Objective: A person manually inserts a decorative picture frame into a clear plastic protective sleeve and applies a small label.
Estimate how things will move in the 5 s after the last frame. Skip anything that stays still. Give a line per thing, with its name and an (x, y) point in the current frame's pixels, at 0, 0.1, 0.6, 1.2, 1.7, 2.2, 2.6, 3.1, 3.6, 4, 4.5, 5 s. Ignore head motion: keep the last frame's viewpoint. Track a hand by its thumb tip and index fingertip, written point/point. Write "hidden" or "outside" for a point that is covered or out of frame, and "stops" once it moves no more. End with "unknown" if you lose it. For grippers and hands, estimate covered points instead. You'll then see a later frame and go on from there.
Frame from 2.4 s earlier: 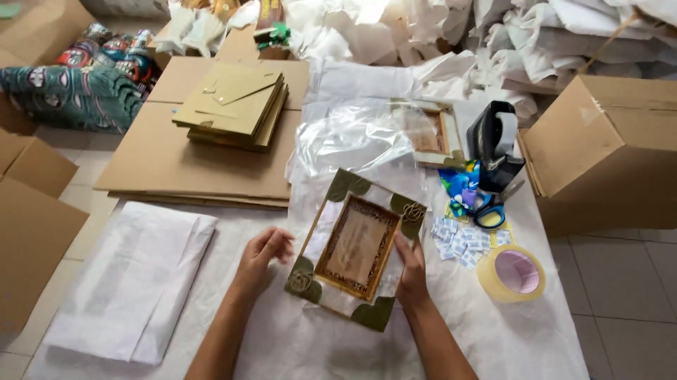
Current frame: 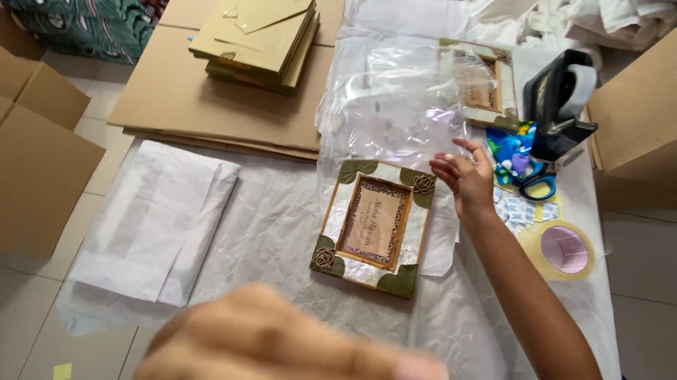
decorative picture frame with green leaf corners: (373, 227) (373, 227) (373, 227) (373, 227) (373, 227) (373, 227) (373, 227) (373, 227) (454, 283) (497, 315) (489, 340) (528, 323)
clear plastic sleeve: (397, 121) (397, 110) (402, 115) (440, 141) (418, 142) (403, 144) (401, 142) (397, 140) (397, 122) (383, 132) (397, 140) (401, 143)
left hand: outside/(441, 299) (411, 245)/(412, 171) (360, 161)/(377, 147) (349, 161)/(348, 157) (362, 178)/(349, 150) (358, 182)/(355, 182) (374, 223)/(365, 164) (361, 182)/(352, 156) (349, 156)/(345, 144) (362, 186)/(341, 147) (363, 196)/(353, 159) (367, 197)/(364, 166)
right hand: (450, 156)/(456, 142) (453, 157)/(457, 141) (465, 163)/(463, 147) (535, 156)/(517, 135) (505, 163)/(512, 148) (436, 195)/(449, 168) (433, 197)/(439, 184) (420, 235)/(435, 219) (417, 230)/(415, 220) (485, 256)/(483, 236) (477, 279)/(472, 245) (437, 275)/(434, 223)

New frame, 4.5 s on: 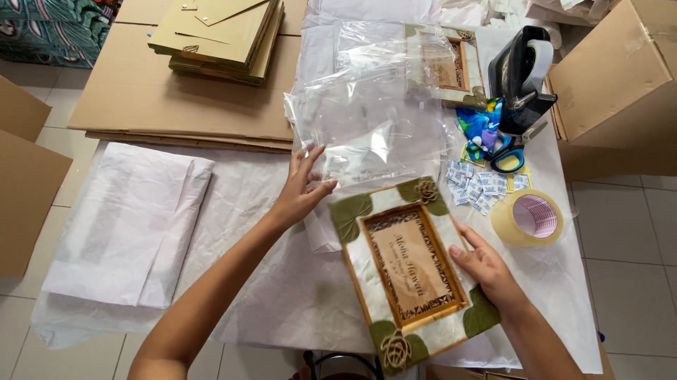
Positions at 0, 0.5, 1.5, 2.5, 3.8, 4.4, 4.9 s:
decorative picture frame with green leaf corners: (413, 269) (380, 285) (391, 248) (388, 243) (385, 242) (385, 244) (381, 250)
left hand: (335, 182)/(324, 147) (339, 182)/(335, 152) (327, 179)/(323, 144) (329, 173)/(325, 164) (321, 173)/(324, 172) (321, 175)/(333, 165) (324, 177)/(330, 170)
right hand: (449, 249)/(444, 219) (412, 250)/(406, 201) (428, 227)/(435, 183) (422, 225)/(428, 181) (419, 220)/(423, 179) (421, 217)/(424, 177) (422, 215)/(425, 175)

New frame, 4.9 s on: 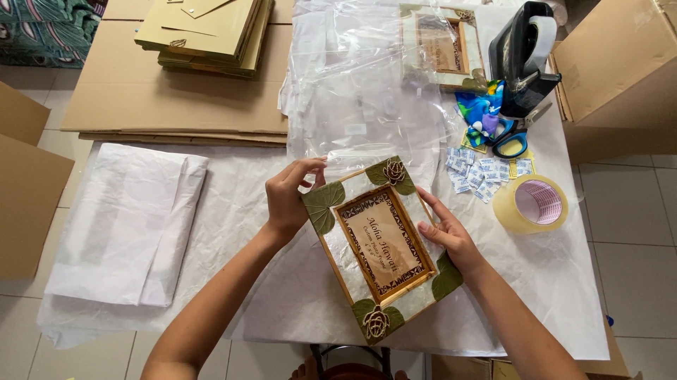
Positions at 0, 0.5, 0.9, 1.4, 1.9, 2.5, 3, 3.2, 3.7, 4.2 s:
decorative picture frame with green leaf corners: (382, 246) (390, 237) (390, 237) (393, 232) (390, 227) (390, 206) (395, 169) (397, 172) (400, 176) (402, 180)
clear plastic sleeve: (365, 109) (361, 107) (363, 106) (361, 104) (365, 100) (368, 65) (405, 63) (410, 62) (431, 57) (449, 60)
left hand: (321, 173)/(326, 165) (319, 168)/(325, 162) (316, 169)/(321, 157) (315, 171)/(325, 158) (310, 168)/(310, 145) (324, 145)/(314, 120) (337, 129)/(331, 100) (338, 137)/(332, 109) (340, 147)/(336, 120) (344, 143)/(348, 129)
right hand: (423, 209)/(426, 167) (430, 207)/(432, 166) (427, 208)/(427, 167) (428, 212)/(428, 172) (424, 215)/(428, 174) (438, 202)/(450, 159) (435, 181)/(442, 156) (499, 157)/(486, 128) (497, 148)/(505, 126) (513, 156)/(498, 125)

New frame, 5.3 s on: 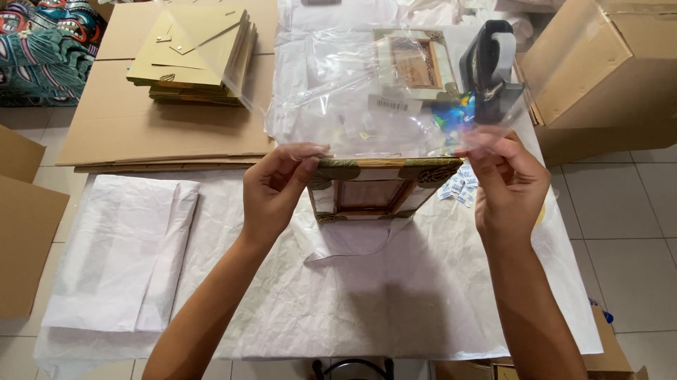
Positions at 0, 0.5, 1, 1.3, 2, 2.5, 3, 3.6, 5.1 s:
decorative picture frame with green leaf corners: (376, 192) (375, 190) (375, 190) (374, 190) (373, 193) (369, 180) stops
clear plastic sleeve: (370, 79) (393, 76) (402, 79) (403, 79) (405, 83) (379, 80) (383, 79) (380, 81) (382, 76)
left hand: (317, 158)/(321, 147) (314, 148)/(321, 159) (314, 142)/(332, 139) (310, 140)/(332, 140) (306, 143)/(331, 143) (293, 121)/(316, 113) (300, 121)/(308, 115) (303, 131)/(307, 121) (302, 132)/(308, 130)
right hand: (473, 150)/(471, 142) (468, 151)/(464, 150) (472, 150)/(458, 157) (475, 150)/(460, 155) (453, 165)/(450, 154) (447, 134)/(441, 125) (443, 127)/(440, 122) (444, 132)/(441, 127) (442, 134)/(435, 118)

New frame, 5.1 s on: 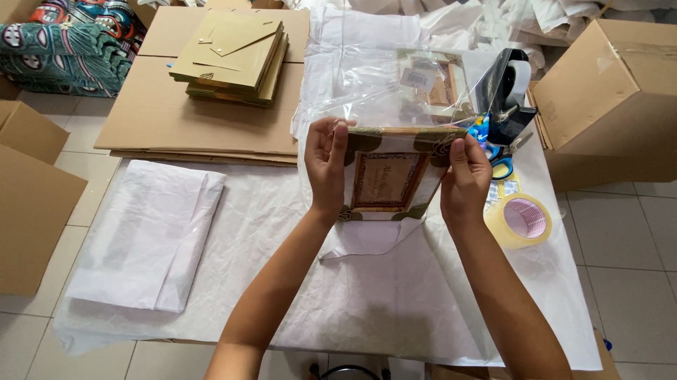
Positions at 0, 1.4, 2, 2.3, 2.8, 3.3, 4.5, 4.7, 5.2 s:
decorative picture frame with green leaf corners: (390, 176) (364, 179) (363, 179) (363, 178) (369, 177) (370, 175) (389, 177) stops
clear plastic sleeve: (413, 84) (396, 72) (399, 69) (398, 68) (410, 71) (416, 71) (429, 80) stops
left hand: (340, 126)/(344, 126) (336, 136)/(336, 126) (321, 137)/(337, 133) (327, 140)/(338, 129) (338, 142)/(340, 127) (344, 141)/(341, 130) (351, 148)/(347, 135) stops
right hand: (460, 141)/(454, 127) (353, 126)/(363, 125) (348, 132)/(358, 130) (348, 144)/(359, 131) (370, 137)/(367, 134) (375, 138)/(369, 138) (422, 158)/(416, 154) (420, 160)/(416, 159) (414, 163)/(417, 154)

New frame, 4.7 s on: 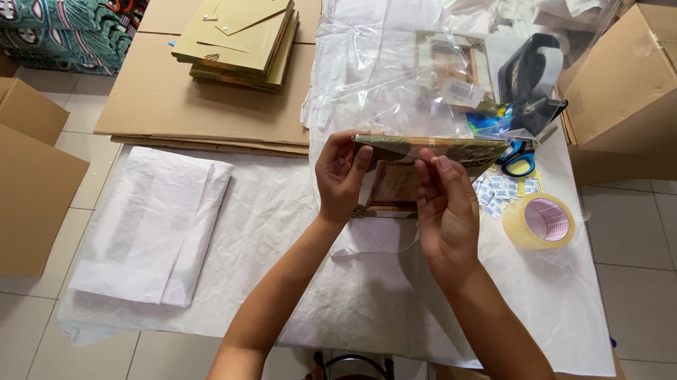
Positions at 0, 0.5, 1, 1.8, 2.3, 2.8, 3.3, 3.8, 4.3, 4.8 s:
decorative picture frame with green leaf corners: (408, 179) (409, 178) (414, 181) (414, 182) (413, 180) (412, 175) (415, 175) (413, 179) (425, 185) (430, 185)
clear plastic sleeve: (460, 74) (465, 73) (467, 78) (458, 89) (461, 87) (455, 79) (459, 74) (467, 80) stops
left hand: (368, 148)/(364, 133) (372, 149)/(369, 134) (375, 153)/(373, 138) (395, 158)/(385, 132) (378, 157)/(373, 129) (352, 138)/(364, 122) (355, 141)/(375, 120) (383, 150)/(390, 129) (391, 153)/(398, 135) (396, 152)/(403, 137)
right hand: (444, 162)/(439, 160) (436, 164)/(439, 154) (442, 164)/(439, 175) (455, 157)/(452, 149) (409, 159)/(401, 145) (402, 162)/(395, 149) (405, 160)/(398, 149) (447, 169)/(440, 155) (535, 160)/(526, 156) (524, 152)/(528, 145)

